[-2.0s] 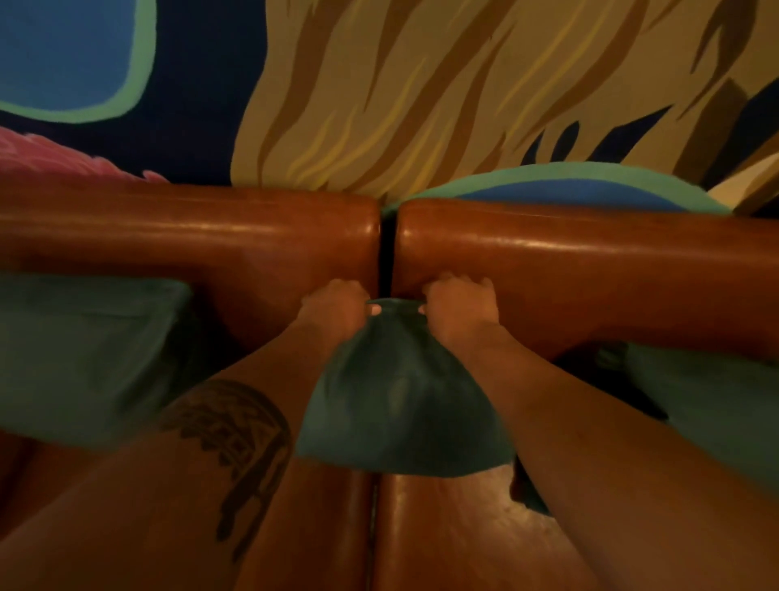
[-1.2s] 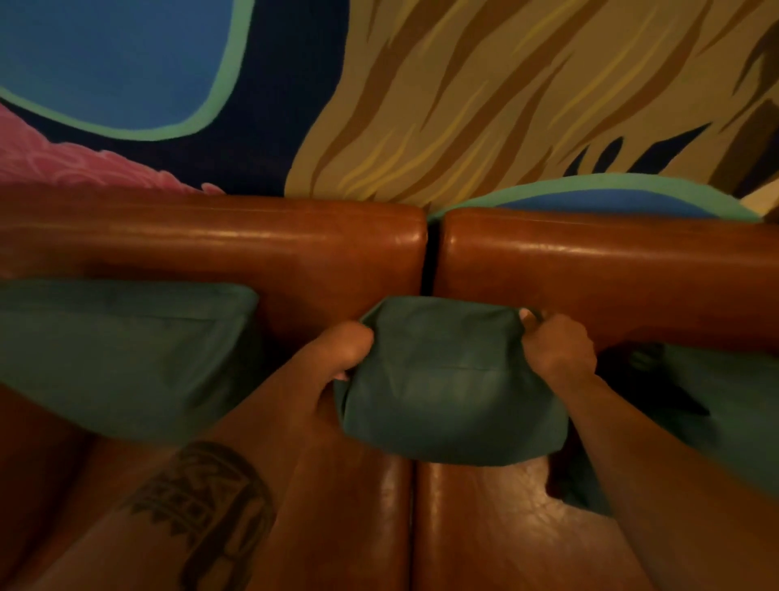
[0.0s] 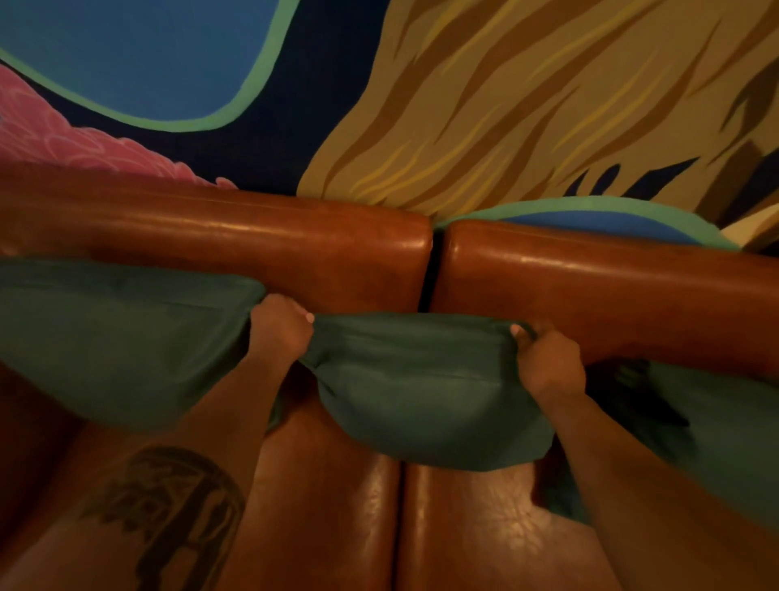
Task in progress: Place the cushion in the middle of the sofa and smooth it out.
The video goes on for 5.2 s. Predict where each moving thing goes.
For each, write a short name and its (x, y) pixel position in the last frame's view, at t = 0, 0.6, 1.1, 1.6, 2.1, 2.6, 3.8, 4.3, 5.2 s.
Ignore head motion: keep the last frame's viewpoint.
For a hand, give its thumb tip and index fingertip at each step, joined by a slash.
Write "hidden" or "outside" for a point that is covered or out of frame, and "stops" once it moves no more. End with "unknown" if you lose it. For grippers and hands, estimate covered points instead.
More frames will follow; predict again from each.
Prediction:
left hand: (302, 304)/(306, 315) (335, 318)/(308, 335) (328, 311)/(311, 337) (323, 308)/(314, 337) (339, 306)/(336, 310) (316, 305)/(298, 319) (318, 284)/(309, 315) (410, 358)/(410, 321) (352, 308)/(333, 317)
right hand: (517, 327)/(530, 332) (533, 327)/(538, 357) (549, 357)/(530, 352) (579, 361)/(562, 351) (536, 365)/(519, 360) (572, 325)/(568, 347) (581, 322)/(583, 351) (418, 340)/(427, 321) (535, 327)/(556, 345)

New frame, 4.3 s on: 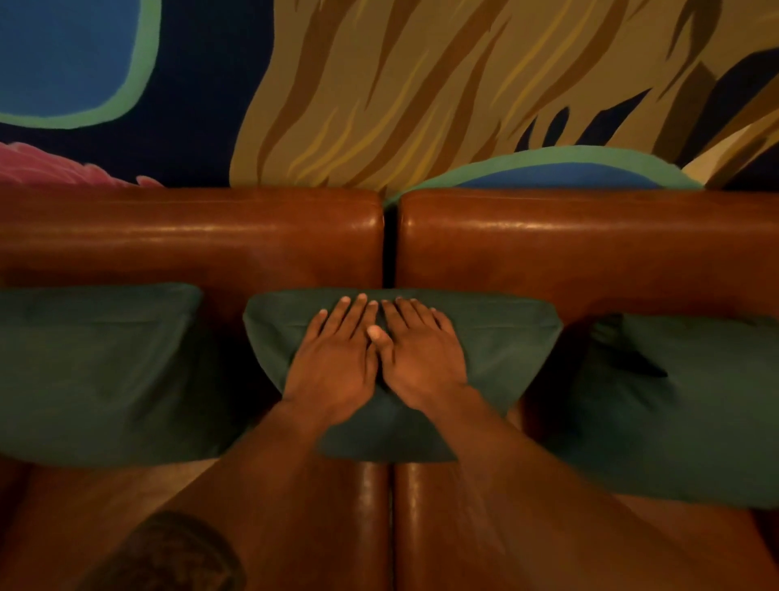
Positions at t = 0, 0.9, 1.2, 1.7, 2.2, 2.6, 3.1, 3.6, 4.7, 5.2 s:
dark green cushion: (399, 368) (402, 370) (408, 364) (400, 350) (400, 349) (406, 348) (405, 357) (395, 345) (387, 349) (394, 348)
left hand: (370, 347)/(367, 306) (303, 301)/(285, 314) (325, 268)/(315, 259) (409, 386)/(437, 337) (417, 380)/(445, 334) (414, 369)/(436, 327) (413, 379)/(432, 340) (369, 407)/(376, 370) (356, 446)/(344, 409) (299, 436)/(279, 409)
right hand: (374, 326)/(386, 304) (499, 295)/(525, 312) (502, 277)/(525, 288) (507, 257)/(525, 272) (456, 313)/(460, 272) (422, 394)/(415, 351) (417, 438)/(410, 421) (404, 357)/(403, 313) (327, 357)/(304, 319) (327, 357)/(311, 312)

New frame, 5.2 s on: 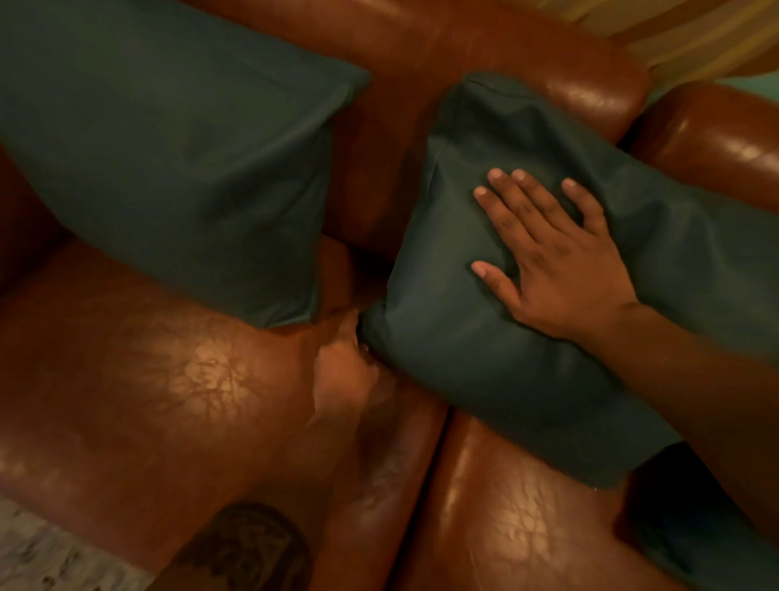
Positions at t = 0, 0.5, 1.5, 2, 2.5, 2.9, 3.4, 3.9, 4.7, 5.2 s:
dark green cushion: (570, 290) (567, 290) (587, 293) (616, 302) (679, 323) (647, 308) (623, 305) (692, 333) (642, 314) (634, 310)
left hand: (365, 350)/(354, 308) (354, 351)/(349, 329) (399, 334)/(371, 300) (492, 365)/(475, 294) (644, 319)/(714, 266) (625, 306)/(695, 261) (621, 316)/(696, 277) (711, 337)/outside (500, 90)/(466, 92) (460, 88)/(424, 121)
right hand: (483, 256)/(497, 180) (493, 249)/(512, 175) (492, 252)/(508, 177) (521, 241)/(532, 167) (734, 288)/(775, 221) (585, 381)/(621, 313) (521, 401)/(534, 349) (698, 369)/(772, 373) outside outside

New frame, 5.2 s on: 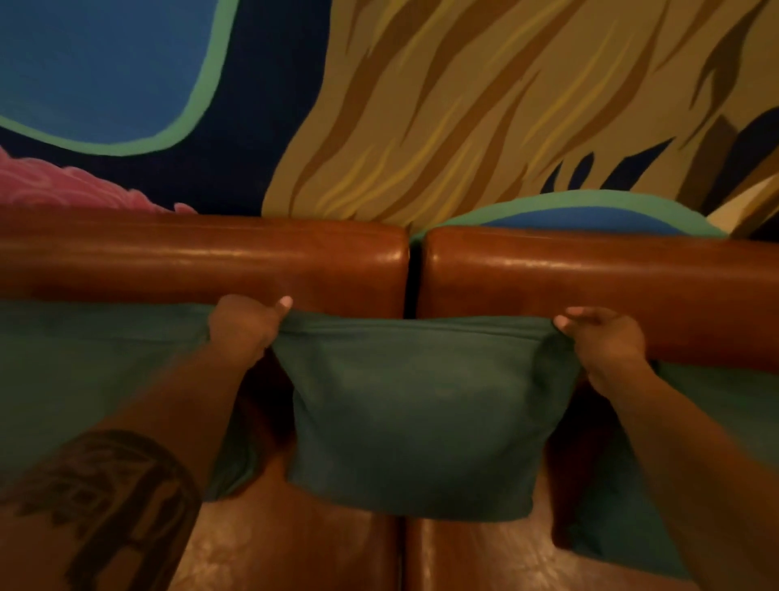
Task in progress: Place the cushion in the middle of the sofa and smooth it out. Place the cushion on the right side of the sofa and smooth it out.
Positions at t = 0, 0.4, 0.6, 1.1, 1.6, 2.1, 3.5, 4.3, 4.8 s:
left hand: (287, 295)/(269, 327) (282, 291)/(273, 327) (295, 283)/(279, 285) (336, 330)/(324, 312) (300, 298)/(293, 309) (393, 351)/(387, 325) (528, 246)/(483, 224) outside outside
right hand: (550, 321)/(561, 318) (554, 311)/(567, 323) (546, 295)/(568, 292) (501, 332)/(518, 313) (549, 306)/(553, 328) (445, 339)/(451, 309) (660, 277)/(678, 223) outside outside

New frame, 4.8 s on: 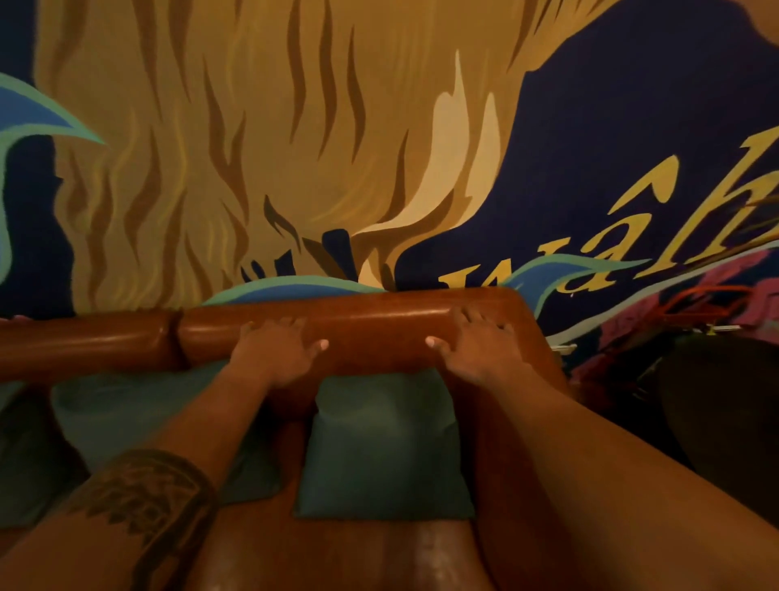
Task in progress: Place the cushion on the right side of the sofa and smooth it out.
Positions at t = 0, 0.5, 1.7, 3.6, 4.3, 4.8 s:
dark green cushion: (385, 447) (385, 447) (381, 449) (377, 430) stops
left hand: (328, 338)/(305, 314) (324, 359)/(311, 360) (315, 389)/(313, 396) (292, 370)/(288, 375) (287, 375)/(288, 377) (287, 374)/(285, 389)
right hand: (428, 333)/(456, 305) (412, 354)/(434, 338) (416, 380)/(436, 363) (432, 370)/(434, 364) (444, 357)/(455, 374) (457, 349)/(462, 372)

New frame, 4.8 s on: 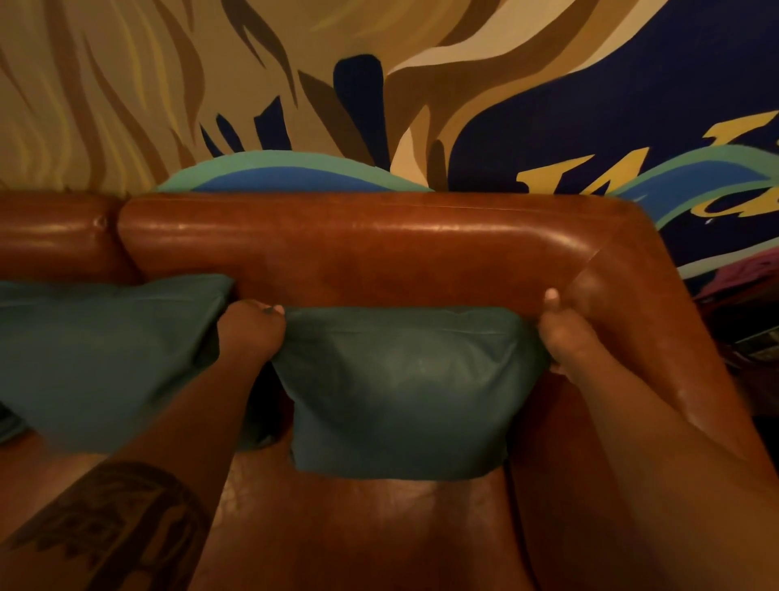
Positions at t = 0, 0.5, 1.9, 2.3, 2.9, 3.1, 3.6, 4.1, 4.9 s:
dark green cushion: (404, 390) (403, 396) (410, 389) (411, 388) (409, 382) (413, 381) (406, 381) (414, 356) (399, 366)
left hand: (275, 306)/(272, 327) (269, 318)/(273, 318) (277, 304)/(276, 314) (282, 307)/(284, 309) (279, 291)/(272, 289) (395, 328)/(393, 303) (367, 356)/(364, 310) (417, 391)/(433, 342) (414, 401)/(420, 357)
right hand: (542, 291)/(538, 325) (525, 355)/(529, 358) (549, 305)/(548, 327) (534, 304)/(536, 313) (547, 281)/(550, 285) (416, 317)/(410, 309) (520, 328)/(528, 299) (443, 344)/(445, 301) (316, 328)/(333, 268)

